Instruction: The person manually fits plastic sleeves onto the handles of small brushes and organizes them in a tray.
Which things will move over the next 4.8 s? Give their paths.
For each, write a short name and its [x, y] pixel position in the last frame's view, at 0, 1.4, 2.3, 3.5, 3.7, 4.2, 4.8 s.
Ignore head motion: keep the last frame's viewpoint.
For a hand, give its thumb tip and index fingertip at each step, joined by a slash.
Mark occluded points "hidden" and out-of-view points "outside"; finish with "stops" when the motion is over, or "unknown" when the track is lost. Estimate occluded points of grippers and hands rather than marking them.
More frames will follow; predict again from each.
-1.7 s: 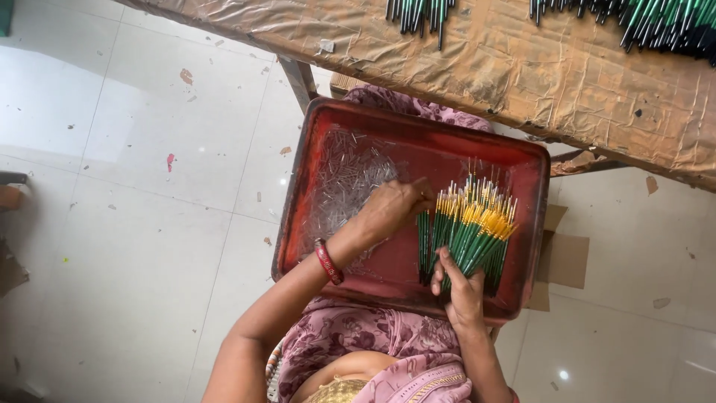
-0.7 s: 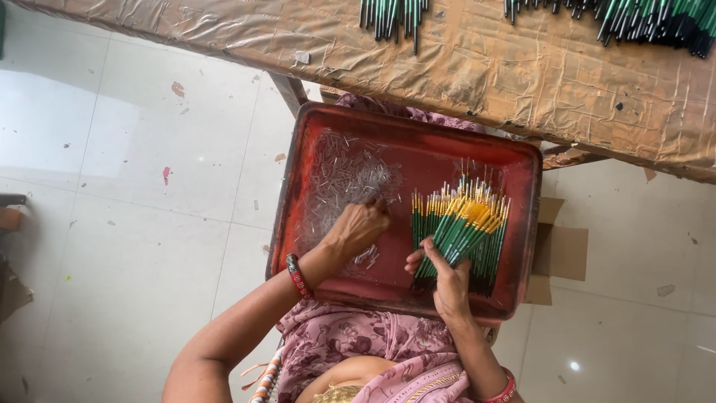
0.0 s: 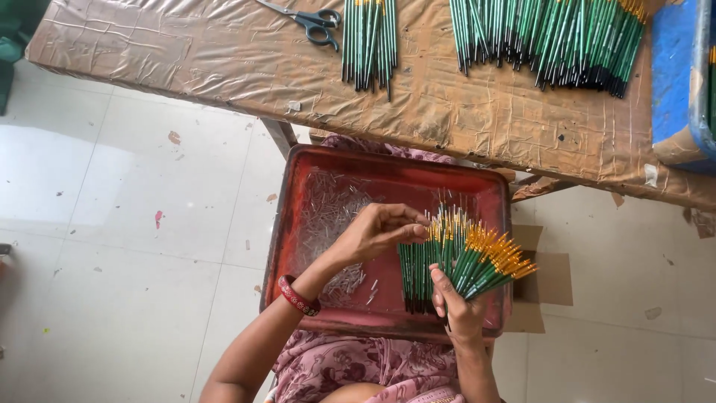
bunch of green paintbrushes: [481, 269] [478, 270] [457, 267] [485, 253] [488, 254] [476, 266] [440, 262]
left hand: [416, 230]/[423, 223] [419, 221]/[431, 218] [413, 222]/[417, 215] [376, 222]/[379, 221] [368, 218]/[366, 221] [415, 225]/[425, 221] [414, 222]/[415, 218]
right hand: [436, 273]/[438, 268] [433, 278]/[437, 274] [428, 271]/[432, 270] [453, 258]/[452, 252] [457, 258]/[449, 251] [431, 278]/[431, 272] [426, 270]/[429, 265]

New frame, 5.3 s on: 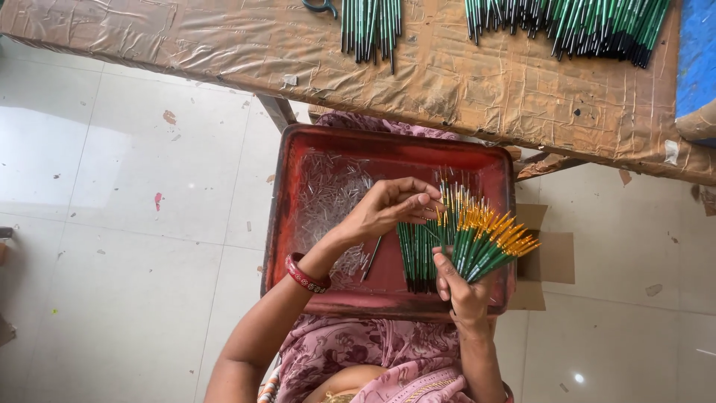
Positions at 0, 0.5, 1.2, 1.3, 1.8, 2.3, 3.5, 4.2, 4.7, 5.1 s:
bunch of green paintbrushes: [483, 249] [475, 248] [459, 225] [443, 228] [432, 231] [432, 235] [491, 266] [493, 248] [489, 259] [455, 242]
single green paintbrush: [374, 251] [374, 251] [398, 247] [401, 243] hidden hidden hidden hidden hidden hidden
left hand: [423, 198]/[435, 196] [432, 203]/[436, 201] [388, 245]/[385, 227] [390, 244]/[390, 228] [372, 184]/[379, 178] [390, 201]/[392, 194] [422, 202]/[439, 200] [416, 223]/[417, 214] [426, 204]/[439, 201] [417, 209]/[416, 196]
right hand: [442, 255]/[445, 249] [438, 253]/[439, 253] [436, 237]/[428, 241] [425, 243]/[416, 245] [411, 252]/[406, 241] [414, 249]/[408, 242] [441, 271]/[449, 266] [451, 254]/[450, 251] [442, 266]/[448, 258] [441, 247]/[445, 248]

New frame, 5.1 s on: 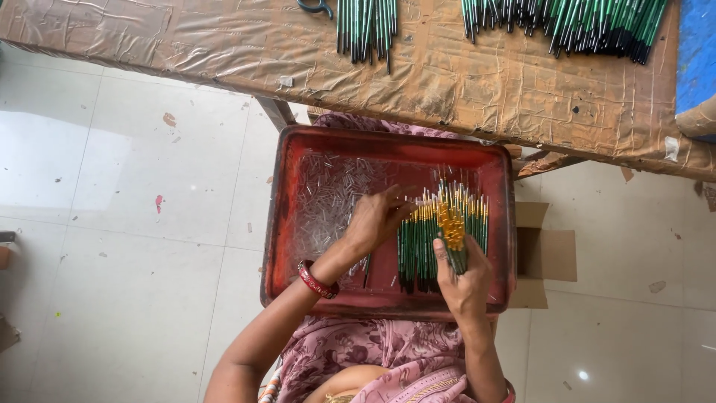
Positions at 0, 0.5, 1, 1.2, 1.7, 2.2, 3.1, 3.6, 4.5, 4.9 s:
bunch of green paintbrushes: [452, 237] [481, 253] [457, 243] [464, 235] [462, 239] [478, 241] [483, 254] [474, 239] [455, 248] [471, 237]
left hand: [414, 206]/[413, 192] [422, 207]/[434, 200] [414, 207]/[418, 197] [377, 203]/[371, 194] [367, 215]/[369, 216] [380, 210]/[383, 203] [423, 212]/[433, 208] [417, 220]/[428, 212] [421, 210]/[430, 202] [409, 221]/[418, 207]
right hand: [439, 243]/[443, 244] [438, 259]/[445, 251] [435, 250]/[435, 252] [455, 245]/[461, 248] [439, 248]/[441, 238] [444, 249]/[440, 248] [438, 262]/[440, 260] [444, 247]/[440, 238] [433, 256]/[435, 261] [448, 246]/[447, 253]

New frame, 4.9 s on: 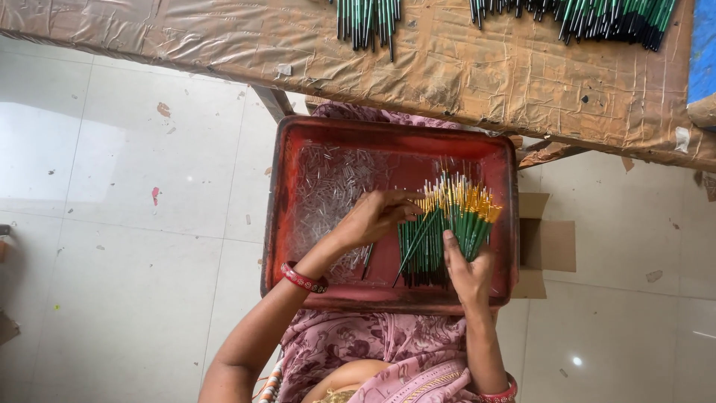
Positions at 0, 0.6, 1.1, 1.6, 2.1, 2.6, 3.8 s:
bunch of green paintbrushes: [471, 226] [482, 247] [437, 237] [468, 241] [478, 250] [441, 237] [451, 224]
left hand: [409, 210]/[418, 196] [419, 186]/[434, 184] [409, 209]/[412, 190] [416, 213]/[423, 199] [410, 190]/[424, 186] [407, 211]/[403, 191] [356, 185]/[354, 171]
right hand: [448, 235]/[447, 243] [440, 253]/[445, 247] [436, 242]/[443, 237] [437, 247]/[429, 240] [434, 257]/[437, 249] [431, 246]/[434, 240] [442, 236]/[450, 222]

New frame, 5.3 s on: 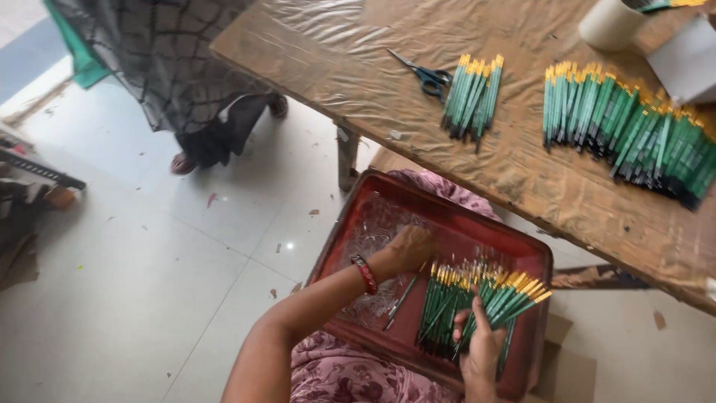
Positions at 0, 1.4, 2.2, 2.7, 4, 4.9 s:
bunch of green paintbrushes: [500, 307] [476, 299] [510, 322] [475, 304] [470, 301] [464, 294]
left hand: [426, 258]/[427, 257] [457, 261]/[458, 255] [469, 251]/[479, 252] [457, 261]/[451, 261] [392, 339]/[410, 318] [373, 277]/[392, 233]
right hand: [475, 299]/[470, 289] [464, 300]/[467, 297] [468, 318]/[472, 315] [464, 306]/[462, 302] [452, 309]/[447, 307] [450, 307]/[451, 295]

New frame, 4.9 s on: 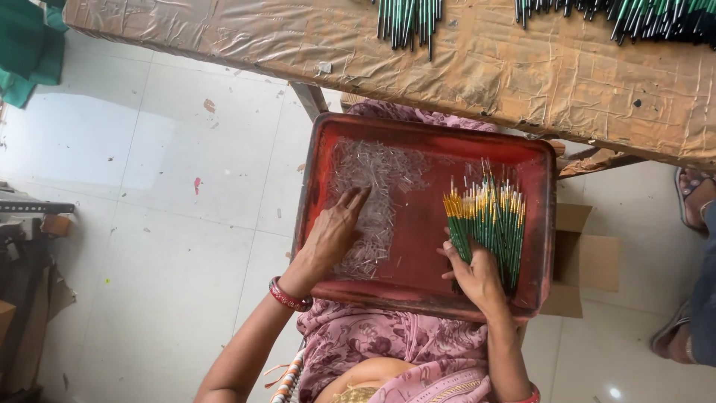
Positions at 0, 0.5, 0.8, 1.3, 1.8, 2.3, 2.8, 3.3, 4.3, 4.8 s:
bunch of green paintbrushes: [461, 227] [459, 226] [490, 228] [493, 236] [500, 253] [501, 253] [506, 258] [500, 232] [494, 248] [503, 233]
left hand: [356, 238]/[362, 185] [383, 237]/[384, 209] [369, 208]/[372, 209] [421, 212]/[423, 201] [435, 198]/[449, 193] [449, 214]/[458, 209] [437, 188]/[452, 183] [420, 209]/[423, 200] [443, 204]/[450, 201] [391, 218]/[393, 205]
right hand: [447, 246]/[448, 230] [448, 243]/[451, 225] [466, 237]/[453, 241] [461, 242]/[451, 245] [456, 260]/[461, 255] [461, 255]/[465, 254] [460, 262]/[467, 257] [484, 242]/[491, 246] [457, 253]/[455, 250] [482, 237]/[491, 225]

